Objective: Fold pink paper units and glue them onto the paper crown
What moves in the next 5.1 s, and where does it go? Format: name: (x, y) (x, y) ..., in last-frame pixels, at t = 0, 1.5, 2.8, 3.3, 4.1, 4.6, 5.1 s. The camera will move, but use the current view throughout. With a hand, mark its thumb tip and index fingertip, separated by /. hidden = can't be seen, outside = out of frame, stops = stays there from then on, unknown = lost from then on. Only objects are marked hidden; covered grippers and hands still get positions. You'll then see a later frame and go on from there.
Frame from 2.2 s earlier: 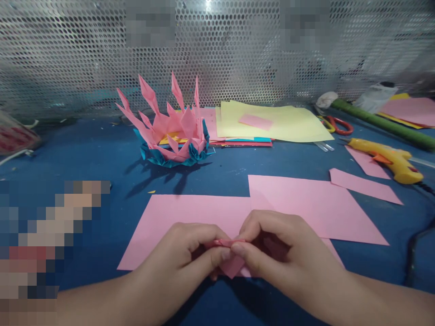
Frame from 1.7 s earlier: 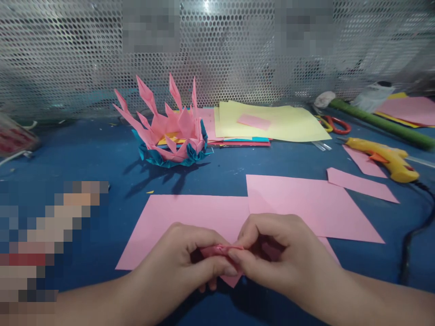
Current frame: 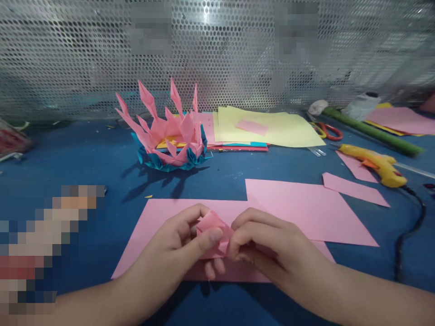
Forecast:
small folded pink paper unit: (215, 235) (223, 241) (228, 254) (231, 262) (232, 266) (227, 236) (226, 233)
left hand: (233, 230)/(222, 242) (231, 246)/(243, 222) (229, 240)/(224, 268) (229, 253)/(213, 276) (230, 254)/(229, 282) (229, 232)/(222, 236) (228, 233)/(210, 250)
right hand: (237, 244)/(233, 266) (233, 264)/(241, 248) (231, 250)/(236, 255) (230, 249)/(240, 259) (229, 251)/(245, 270) (232, 253)/(247, 244) (233, 234)/(235, 237)

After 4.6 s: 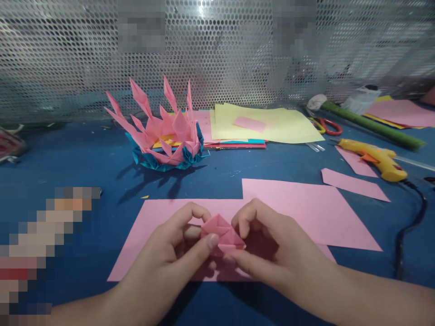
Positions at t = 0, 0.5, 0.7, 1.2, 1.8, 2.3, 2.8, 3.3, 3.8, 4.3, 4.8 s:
small folded pink paper unit: (222, 235) (221, 233) (222, 233) (219, 241) (227, 252) (228, 251) (226, 244) (231, 252) (235, 260) (235, 262) (231, 268)
left hand: (225, 231)/(218, 236) (224, 233)/(206, 250) (229, 236)/(209, 251) (216, 226)/(215, 264) (234, 242)/(215, 264) (231, 238)/(215, 264) (228, 237)/(208, 258) (230, 248)/(214, 269) (233, 251)/(228, 273) (232, 253)/(227, 275) (238, 258)/(245, 273)
right hand: (228, 253)/(243, 243) (229, 234)/(231, 237) (229, 235)/(232, 235) (236, 246)/(227, 255) (222, 257)/(237, 256) (223, 246)/(223, 236) (219, 261)/(221, 235) (226, 260)/(221, 233) (226, 270)/(210, 244) (231, 264)/(214, 243) (228, 258)/(210, 240)

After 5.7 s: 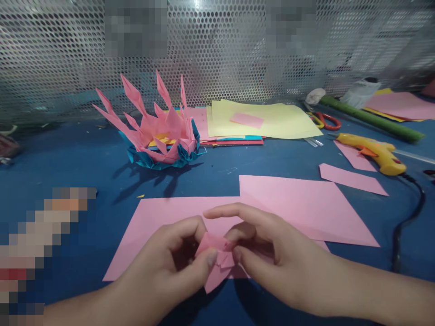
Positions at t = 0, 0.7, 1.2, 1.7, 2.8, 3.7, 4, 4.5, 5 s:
small folded pink paper unit: (218, 258) (215, 242) (218, 235) (217, 239) (216, 240) (214, 245) stops
left hand: (221, 248)/(201, 269) (231, 285)/(210, 273) (211, 231)/(195, 230) (209, 242)/(211, 237) (223, 236)/(218, 249) (225, 248)/(208, 258) (221, 253)/(205, 259) (220, 248)/(216, 252) (222, 252)/(210, 259)
right hand: (234, 259)/(202, 221) (224, 281)/(219, 269) (230, 247)/(240, 264) (238, 244)/(225, 242) (225, 249)/(233, 257) (228, 243)/(217, 245) (226, 239)/(218, 244) (229, 237)/(211, 233) (226, 243)/(214, 232)

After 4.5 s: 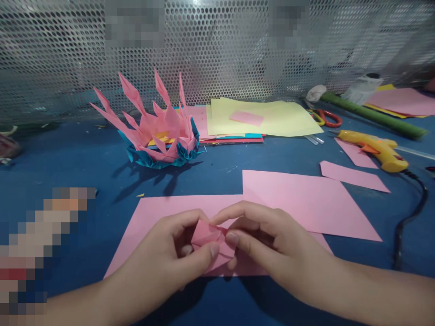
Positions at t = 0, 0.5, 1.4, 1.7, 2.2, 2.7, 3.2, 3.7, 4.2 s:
small folded pink paper unit: (214, 244) (214, 244) (226, 246) (227, 230) (224, 230) (226, 223) stops
left hand: (220, 246)/(216, 250) (222, 250)/(210, 257) (221, 236)/(220, 239) (213, 228)/(212, 231) (225, 236)/(216, 205) (223, 236)/(218, 205) (224, 243)/(220, 213) (219, 231)/(215, 204) (223, 226)/(214, 198)
right hand: (229, 235)/(211, 231) (226, 241)/(213, 230) (226, 259)/(215, 220) (237, 226)/(234, 217) (225, 233)/(223, 225) (236, 233)/(222, 239) (234, 231)/(222, 227) (233, 229)/(221, 244) (224, 243)/(215, 246)

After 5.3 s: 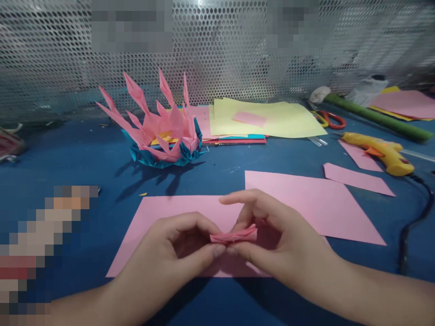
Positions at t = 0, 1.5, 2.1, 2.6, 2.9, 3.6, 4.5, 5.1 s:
small folded pink paper unit: (233, 236) (220, 238) (220, 239) (224, 241) (225, 246) (223, 243) (217, 237) (219, 246)
left hand: (229, 243)/(227, 248) (224, 243)/(227, 247) (224, 236)/(227, 249) (224, 248)/(214, 263) (225, 245)/(219, 264) (226, 229)/(224, 260) (214, 222)/(212, 247) (216, 227)/(203, 222)
right hand: (235, 243)/(218, 207) (235, 239)/(220, 243) (231, 242)/(224, 247) (228, 244)/(227, 223) (226, 248)/(218, 229) (221, 243)/(220, 230) (221, 257)/(216, 242) (224, 267)/(220, 249)

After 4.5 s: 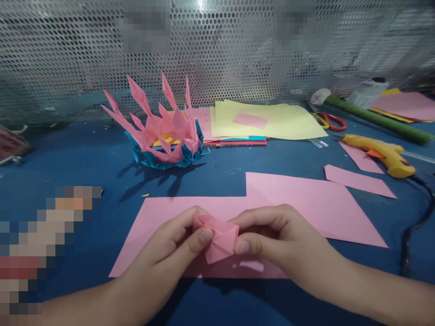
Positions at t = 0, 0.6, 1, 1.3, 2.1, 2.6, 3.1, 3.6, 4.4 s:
small folded pink paper unit: (219, 237) (221, 247) (228, 253) (232, 250) (232, 245) (227, 255) (226, 261) (226, 286) (227, 268)
left hand: (215, 223)/(213, 247) (218, 228)/(205, 223) (227, 243)/(205, 247) (226, 255)/(233, 265) (220, 257)/(215, 277) (217, 265)/(212, 272) (219, 267)/(227, 235) (227, 288)/(222, 273) (215, 269)/(224, 283)
right hand: (222, 257)/(217, 243) (225, 268)/(222, 250) (229, 267)/(229, 261) (239, 248)/(237, 255) (228, 261)/(241, 235) (239, 267)/(234, 262) (243, 269)/(244, 274) (235, 296)/(245, 300) (235, 276)/(225, 280)

